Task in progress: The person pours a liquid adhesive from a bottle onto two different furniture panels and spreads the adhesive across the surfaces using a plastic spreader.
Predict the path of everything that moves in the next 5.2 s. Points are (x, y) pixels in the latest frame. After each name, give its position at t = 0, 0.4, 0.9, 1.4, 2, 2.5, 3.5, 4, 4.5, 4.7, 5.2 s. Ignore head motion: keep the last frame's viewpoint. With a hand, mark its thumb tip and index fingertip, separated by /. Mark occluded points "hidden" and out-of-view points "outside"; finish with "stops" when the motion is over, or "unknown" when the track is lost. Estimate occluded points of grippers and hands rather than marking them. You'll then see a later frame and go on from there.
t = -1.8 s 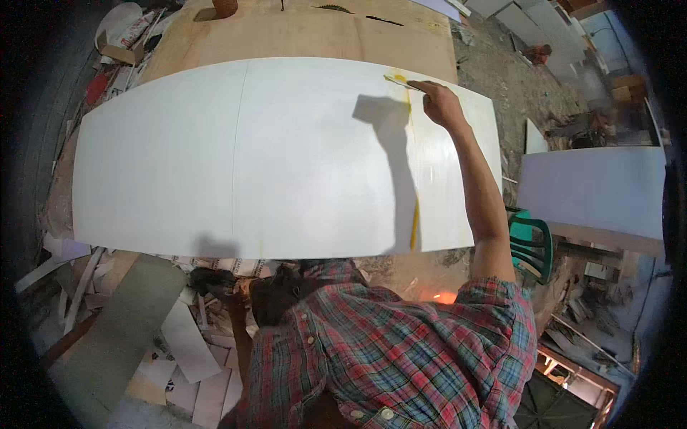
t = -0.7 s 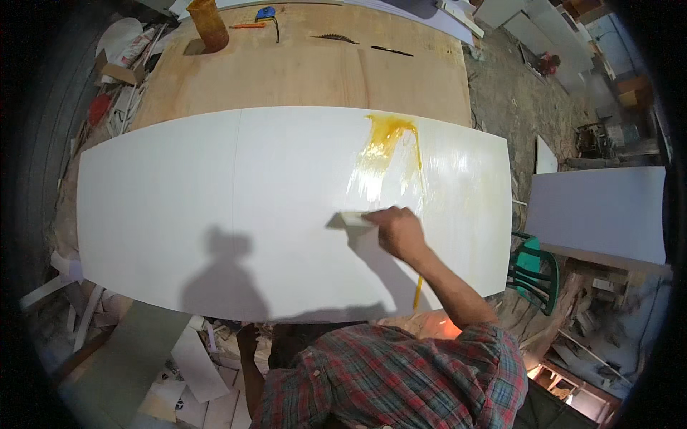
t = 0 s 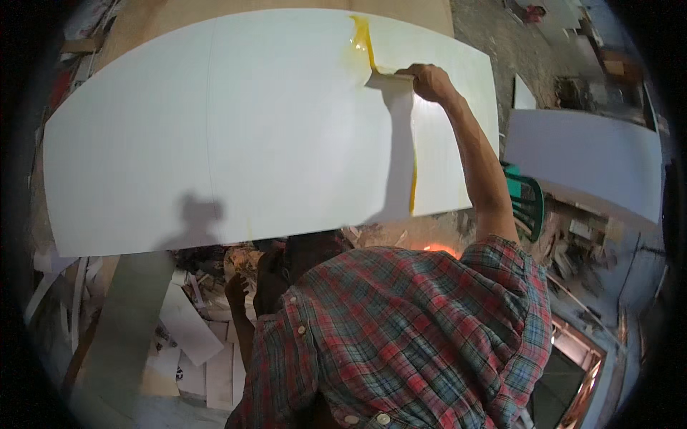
flat white plastic spreader: (394, 73) (410, 215) (434, 150) (339, 16) (341, 19) (297, 107) (371, 127) (399, 214) (304, 9) (280, 28) (295, 17)
left hand: (234, 275)/(237, 270) (226, 285)/(228, 283) (219, 260)/(223, 258) (228, 269)/(231, 267) (226, 272)/(226, 267) (234, 278)/(231, 271) (215, 269)/(219, 265) (214, 274)/(218, 271) (212, 268)/(209, 261) (218, 286)/(219, 280) (209, 265)/(210, 261)
right hand: (414, 77)/(399, 74) (433, 226)/(417, 219) (442, 181)/(441, 155) (356, 30)/(342, 17) (354, 32)/(339, 19) (333, 103)/(315, 89) (394, 132)/(386, 124) (417, 218)/(414, 215) (322, 24)/(309, 11) (297, 33)/(281, 22) (311, 30)/(298, 20)

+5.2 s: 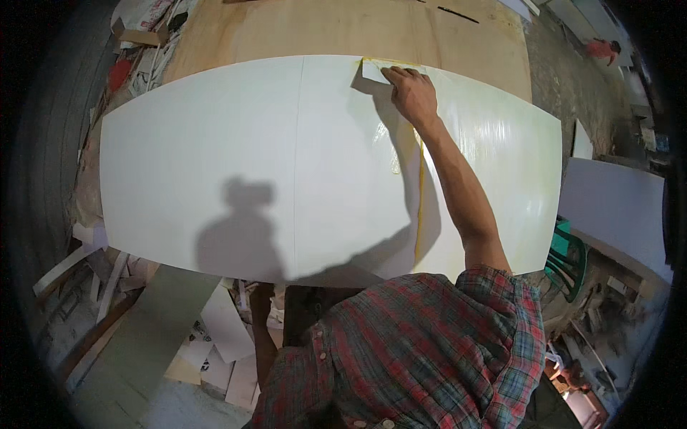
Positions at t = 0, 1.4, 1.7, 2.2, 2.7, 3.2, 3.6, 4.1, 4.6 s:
flat white plastic spreader: (385, 72) (400, 82) (411, 57) (417, 181) (401, 295) (368, 77) (348, 63) (344, 94) (379, 50)
left hand: (268, 290)/(269, 286) (275, 289)/(279, 286) (267, 285)/(275, 282) (259, 284)/(266, 283) (244, 274)/(251, 273) (249, 291)/(250, 289) (255, 305)/(257, 302) (258, 297)/(257, 290) (258, 294)/(257, 291)
right hand: (401, 90)/(389, 76) (417, 100)/(403, 80) (425, 66)/(415, 56) (442, 191)/(426, 178) (422, 303)/(422, 300) (389, 91)/(372, 75) (366, 75)/(351, 62) (358, 107)/(342, 92) (389, 58)/(381, 50)

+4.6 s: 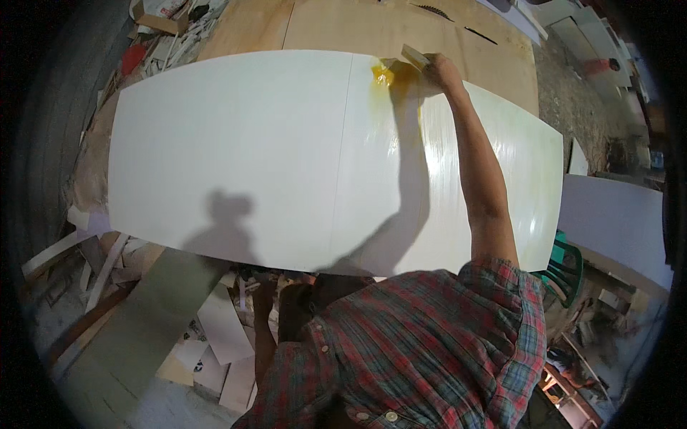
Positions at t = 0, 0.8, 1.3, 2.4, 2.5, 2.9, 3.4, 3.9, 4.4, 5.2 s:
flat white plastic spreader: (418, 58) (404, 255) (424, 191) (366, 64) (367, 64) (372, 102) (370, 54) (373, 85) (372, 144) (400, 256)
left hand: (270, 289)/(269, 286) (256, 303)/(261, 302) (251, 313)/(255, 310) (262, 299)/(265, 295) (261, 295)/(264, 292) (267, 303)/(270, 302) (264, 294)/(268, 292) (266, 298)/(270, 298) (259, 294)/(265, 291) (256, 315)/(263, 314)
right hand: (426, 66)/(419, 59) (429, 262)/(426, 254) (440, 209)/(436, 190) (384, 75)/(372, 64) (384, 76)/(373, 64) (407, 115)/(393, 96) (384, 59)/(379, 53) (392, 84)/(381, 79) (395, 146)/(384, 137) (419, 270)/(418, 262)

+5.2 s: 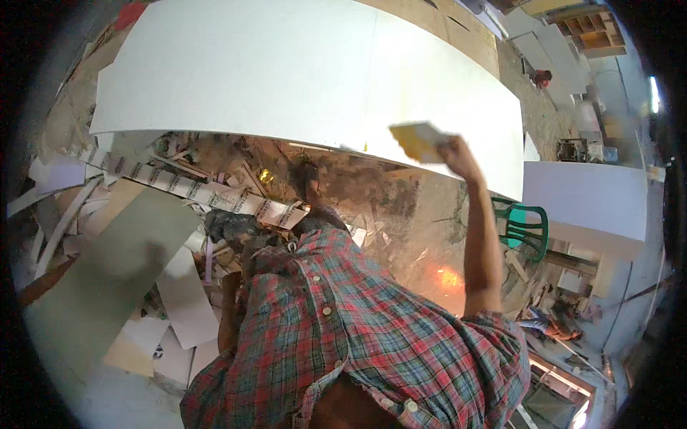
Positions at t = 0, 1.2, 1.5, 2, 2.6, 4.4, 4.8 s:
flat white plastic spreader: (419, 142) (390, 73) (392, 52) (381, 74) (371, 137) (401, 111) (380, 155)
left hand: (233, 269)/(240, 270) (264, 246)/(265, 247) (265, 240)/(268, 239) (257, 241)/(259, 242) (252, 252)/(255, 254) (278, 269)/(276, 271) (264, 263)/(265, 264)
right hand: (437, 150)/(433, 148) (407, 65)/(393, 68) (411, 50)/(399, 48) (402, 70)/(387, 69) (398, 135)/(381, 135) (418, 115)/(406, 108) (393, 156)/(392, 152)

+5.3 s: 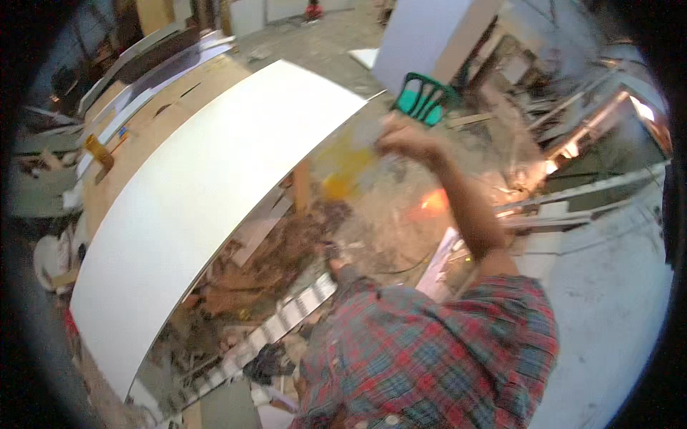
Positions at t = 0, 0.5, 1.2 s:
flat white plastic spreader: (349, 161) (418, 121) (450, 108)
left hand: (288, 355)/(293, 356) (304, 247)/(305, 255) (396, 172)/(393, 173)
right hand: (377, 147)/(376, 149) (430, 123)/(416, 113) (460, 113)/(449, 109)

